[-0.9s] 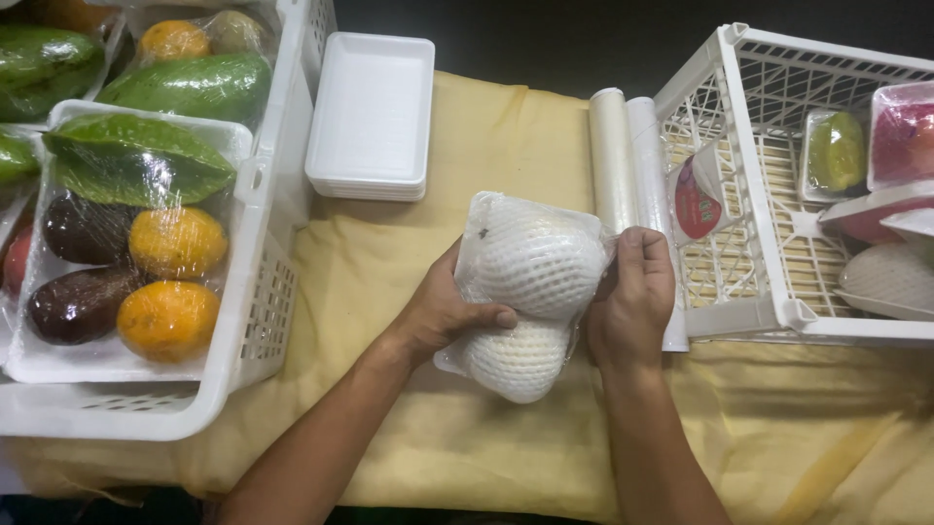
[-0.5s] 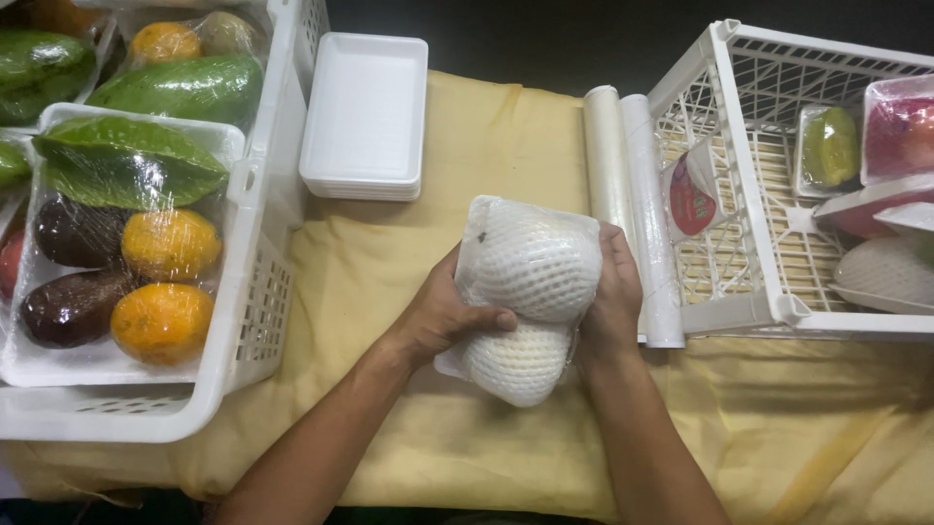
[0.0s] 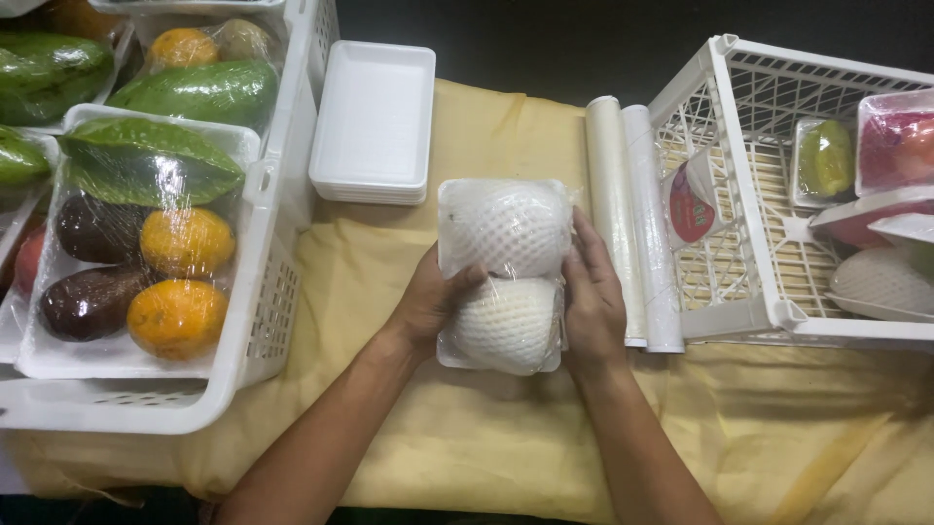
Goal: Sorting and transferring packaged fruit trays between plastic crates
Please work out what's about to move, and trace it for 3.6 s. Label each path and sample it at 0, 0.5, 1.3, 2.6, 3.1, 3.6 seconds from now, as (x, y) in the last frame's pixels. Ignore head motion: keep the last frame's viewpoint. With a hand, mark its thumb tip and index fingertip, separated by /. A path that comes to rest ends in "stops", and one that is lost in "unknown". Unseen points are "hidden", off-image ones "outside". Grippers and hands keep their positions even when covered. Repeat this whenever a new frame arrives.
wrapped tray of two fruits in white foam netting: (504, 274) (482, 253) (496, 308) outside outside outside
left hand: (506, 260)/(504, 224) (429, 225)/(476, 202) (340, 403)/(381, 272) unknown
right hand: (574, 252)/(567, 218) (583, 274)/(519, 237) (644, 357)/(581, 269) outside outside outside

